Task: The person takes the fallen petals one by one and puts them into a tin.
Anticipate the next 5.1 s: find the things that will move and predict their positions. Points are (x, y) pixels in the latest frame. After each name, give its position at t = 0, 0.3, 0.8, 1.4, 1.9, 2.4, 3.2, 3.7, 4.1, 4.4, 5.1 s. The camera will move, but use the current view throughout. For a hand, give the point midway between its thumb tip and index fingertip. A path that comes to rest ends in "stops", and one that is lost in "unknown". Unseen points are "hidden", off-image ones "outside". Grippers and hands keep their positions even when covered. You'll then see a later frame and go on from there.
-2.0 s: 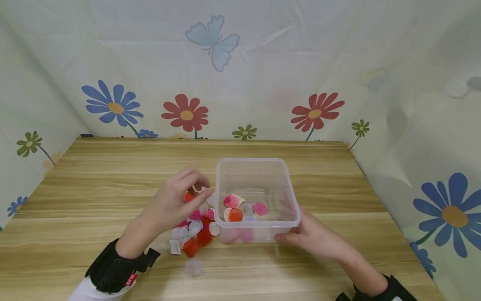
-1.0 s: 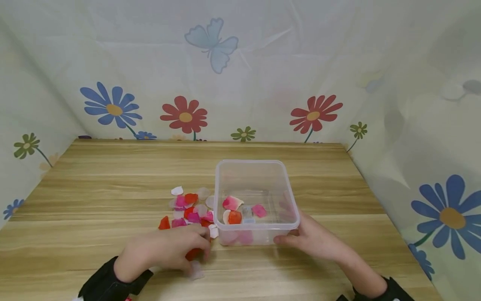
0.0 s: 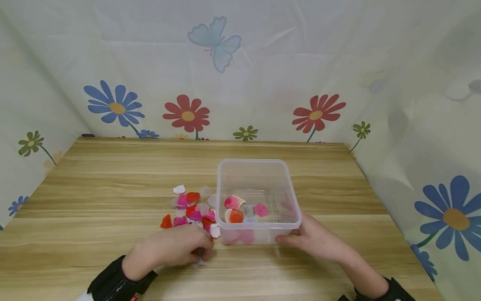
pale pink petal: (198, 263) (202, 262) (205, 263) (209, 253) (218, 229) (228, 201) (240, 216) stops
left hand: (210, 260) (212, 258) (214, 256) (218, 249) (224, 225) (231, 199) (228, 191) (215, 200) (214, 223) (214, 229) (213, 235)

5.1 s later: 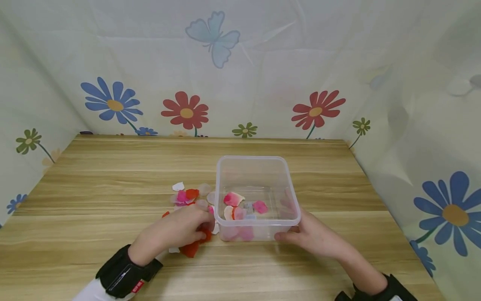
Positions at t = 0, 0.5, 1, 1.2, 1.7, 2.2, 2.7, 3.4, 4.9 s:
red petal: (205, 234) (201, 233) (201, 213) (201, 203) (214, 185) (229, 196) (248, 233) stops
left hand: (213, 232) (209, 230) (208, 213) (209, 203) (218, 186) (235, 196) (240, 196) (218, 188) (210, 207)

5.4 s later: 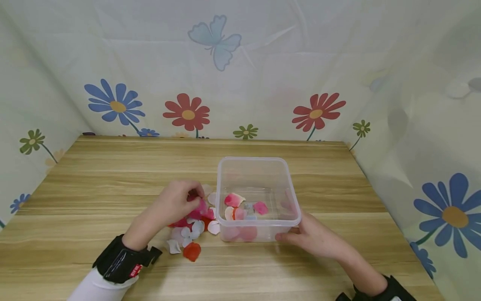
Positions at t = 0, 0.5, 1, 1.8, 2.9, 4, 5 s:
pink petal: (200, 207) (202, 191) (213, 178) (233, 189) (251, 233) stops
magenta petal: (195, 215) (195, 215) (195, 215) (195, 215) (195, 215) (197, 216) (201, 189)
left hand: (207, 198) (209, 184) (216, 173) (241, 187) (214, 193) (204, 214) (208, 188)

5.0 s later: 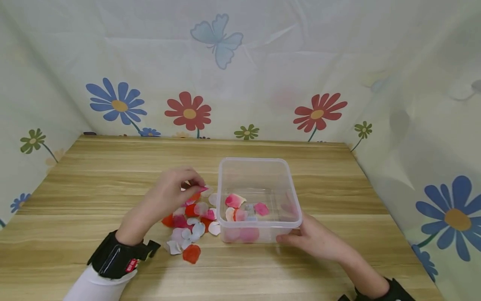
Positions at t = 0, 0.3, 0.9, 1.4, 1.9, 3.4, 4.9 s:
magenta petal: (202, 189) (208, 177) (228, 180) (236, 196) hidden hidden hidden
red petal: (194, 197) (194, 197) hidden hidden hidden (194, 194) (194, 185)
left hand: (209, 189) (215, 177) (234, 180) (244, 188) (238, 182) (205, 194) (201, 186)

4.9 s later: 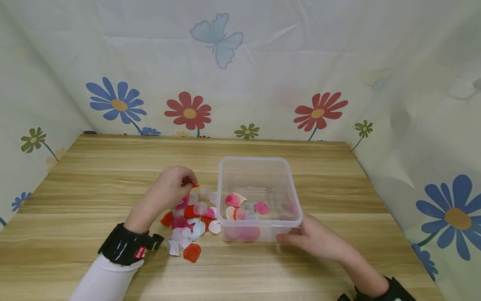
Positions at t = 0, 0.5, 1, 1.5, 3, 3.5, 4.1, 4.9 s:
red petal: (194, 185) (191, 180) (199, 178) (220, 180) (224, 211) stops
left hand: (201, 185) (199, 182) (206, 177) (225, 179) (239, 183) (216, 178) (192, 194) (186, 198)

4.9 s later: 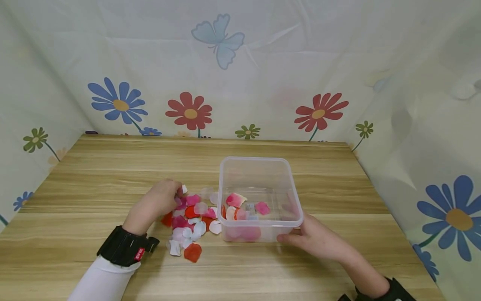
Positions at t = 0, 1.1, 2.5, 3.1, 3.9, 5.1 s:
translucent pale lilac petal: (179, 196) (181, 193) (235, 188) (249, 205) stops
left hand: (187, 198) (189, 191) (241, 187) (236, 183) (200, 181) (195, 187)

